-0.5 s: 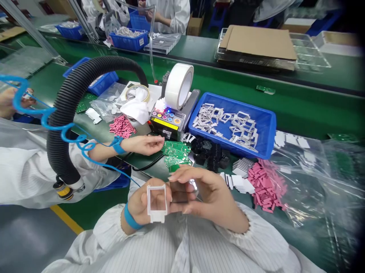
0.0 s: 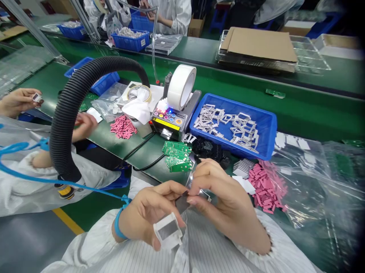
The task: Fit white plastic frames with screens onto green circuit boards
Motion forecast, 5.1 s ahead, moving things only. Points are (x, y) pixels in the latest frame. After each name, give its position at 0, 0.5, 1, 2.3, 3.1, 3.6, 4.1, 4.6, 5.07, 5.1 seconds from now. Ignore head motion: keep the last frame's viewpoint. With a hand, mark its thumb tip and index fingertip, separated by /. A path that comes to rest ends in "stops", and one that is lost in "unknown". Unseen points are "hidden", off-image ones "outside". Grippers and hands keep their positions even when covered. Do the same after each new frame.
white plastic frame: (168, 231) (177, 233) (156, 180) (174, 172) (179, 171) (187, 184) (194, 211) (180, 208) stops
small dark glass screen: (182, 202) (185, 200) (169, 175) (188, 180) (178, 171) (187, 183) (193, 208) (179, 205) (177, 208) (177, 207)
white backing sheet: hidden hidden hidden hidden hidden hidden (206, 197) (195, 195) (185, 193) (184, 193)
left hand: (158, 251)/(183, 225) (173, 256)/(191, 223) (149, 177)/(167, 177) (177, 177)/(176, 163) (180, 175)/(177, 169) (184, 183)/(193, 178) (186, 207)/(203, 203) (173, 210)/(186, 200) (172, 212)/(187, 204) (172, 211)/(187, 204)
right hand: (189, 192)/(192, 197) (191, 187)/(191, 193) (186, 185)/(189, 194) (194, 181)/(196, 171) (196, 180)/(200, 156) (236, 180)/(231, 177) (209, 186)/(197, 188) (185, 195)/(177, 181) (189, 186)/(182, 184) (189, 186)/(183, 185)

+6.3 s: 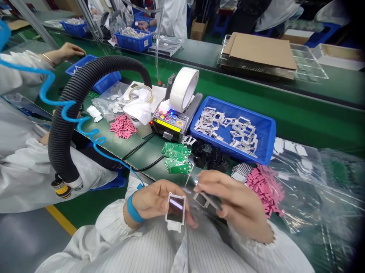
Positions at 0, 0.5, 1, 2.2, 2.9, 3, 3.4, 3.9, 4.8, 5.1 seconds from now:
white plastic frame: (176, 211) (175, 212) (184, 204) (184, 199) (180, 199) (180, 198) (174, 206) (171, 188) (86, 189) (84, 191)
small dark glass screen: (176, 209) hidden hidden hidden hidden hidden hidden hidden (86, 189) (84, 190)
white backing sheet: (205, 199) (183, 211) (184, 203) (184, 201) (181, 200) (181, 200) (174, 206) hidden hidden hidden
pink rubber strip: hidden hidden hidden hidden hidden hidden (182, 200) (174, 188) hidden hidden
left hand: (169, 205)/(189, 209) (177, 195)/(188, 211) (180, 195)/(196, 201) (181, 194)/(193, 186) (177, 195)/(188, 190) (177, 196)/(187, 187) (169, 188)/(190, 201) (164, 197)/(175, 179) (82, 192)/(84, 187) (82, 192)/(84, 185)
right hand: (214, 208)/(193, 190) (189, 220)/(184, 218) (251, 182)/(246, 182) (191, 186)/(190, 194) (180, 185)/(178, 188) (177, 185)/(177, 187) (184, 217)/(170, 190) (166, 195)/(169, 182) (168, 134)/(172, 139) (169, 133)/(172, 137)

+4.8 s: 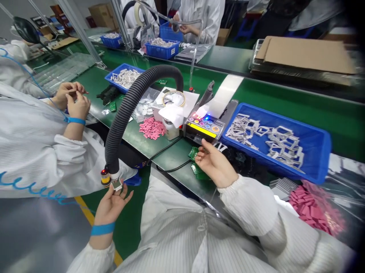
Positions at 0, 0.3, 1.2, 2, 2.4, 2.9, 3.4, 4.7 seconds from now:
white plastic frame: (117, 184) (116, 186) (232, 178) (230, 178) (213, 163) (242, 206) (188, 178) (212, 202)
small dark glass screen: (117, 184) (116, 185) (232, 178) (231, 178) hidden hidden hidden hidden
green circuit board: hidden hidden hidden hidden hidden hidden (213, 172) (229, 209)
left hand: (113, 186)/(116, 182) (114, 186)/(117, 180) (229, 171)/(238, 175) (224, 172)/(230, 172) (208, 167)/(218, 166) (240, 205)/(241, 193) (184, 166)/(191, 171) (225, 186)/(221, 198)
right hand: (200, 140)/(205, 145) (201, 138)/(205, 143) (246, 195)/(249, 204) (239, 174)/(244, 185) (207, 190)/(207, 167) (245, 205)/(235, 194) (216, 173)/(215, 166) (230, 195)/(226, 194)

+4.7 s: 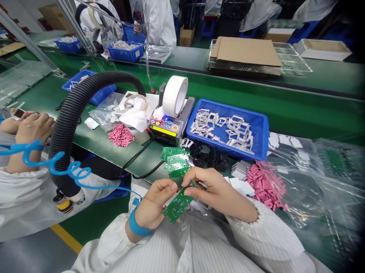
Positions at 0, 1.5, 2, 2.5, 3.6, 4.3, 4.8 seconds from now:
green circuit board: (179, 204) (269, 126) (291, 111) (318, 126) stops
white plastic frame: hidden hidden hidden hidden (171, 191) (84, 210) (78, 209)
left hand: (178, 183)/(180, 193) (200, 171)/(202, 164) (176, 183)/(174, 180) (180, 179)/(181, 180) (171, 186)/(171, 188) (89, 208)/(92, 203) (82, 207)/(85, 203)
right hand: (181, 190)/(183, 189) (233, 160)/(235, 160) (272, 112)/(274, 109) (233, 144)/(226, 145) (215, 174)/(216, 172) (109, 196)/(107, 197) (82, 217)/(84, 217)

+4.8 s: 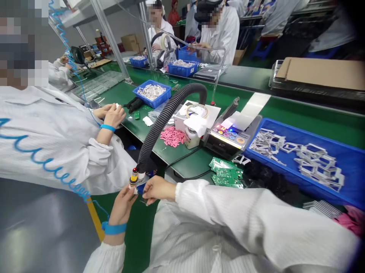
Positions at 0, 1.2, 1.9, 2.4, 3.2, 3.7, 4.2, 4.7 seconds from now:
white plastic frame: (133, 188) (318, 265) (280, 233) (234, 198) (258, 223) (283, 247) (283, 247) (276, 236)
small dark glass screen: (144, 199) (318, 233) (283, 213) (246, 190) (286, 218) (285, 219) (282, 218) (274, 213)
left hand: (138, 187)/(137, 185) outside/(339, 265) (284, 244)/(287, 229) (229, 190)/(240, 194) unknown
right hand: (138, 195)/(139, 196) (327, 226)/(330, 238) (294, 214)/(295, 225) (242, 209)/(242, 193) (310, 250)/(284, 205) (287, 207)/(287, 215) (283, 205)/(286, 215) (274, 202)/(277, 211)

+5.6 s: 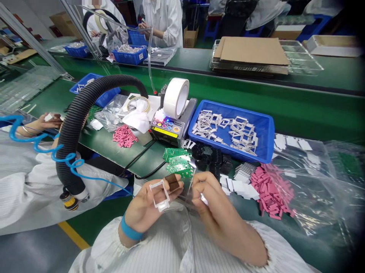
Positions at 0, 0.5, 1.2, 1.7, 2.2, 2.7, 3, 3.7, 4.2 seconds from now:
white plastic frame: (160, 195) (161, 201) (173, 190) (179, 181) (173, 174) (172, 184) (179, 185) (170, 183) (168, 182)
small dark glass screen: (172, 183) (175, 185) (189, 180) (179, 179) (173, 172) (172, 183) (178, 184) (170, 182) (168, 182)
left hand: (153, 190)/(169, 190) (154, 193)/(171, 193) (173, 199)/(178, 181) (186, 187)/(177, 175) (181, 177)/(170, 170) (167, 181)/(175, 172) (173, 182)/(182, 177) (165, 180)/(177, 176) (162, 180)/(172, 176)
right hand: (194, 194)/(192, 202) (185, 194)/(182, 180) (193, 184)/(194, 175) (182, 185)/(189, 177) (173, 180)/(178, 168) (245, 177)/(242, 174) (230, 189)/(227, 179) (211, 182)/(208, 182) (196, 177)/(193, 178)

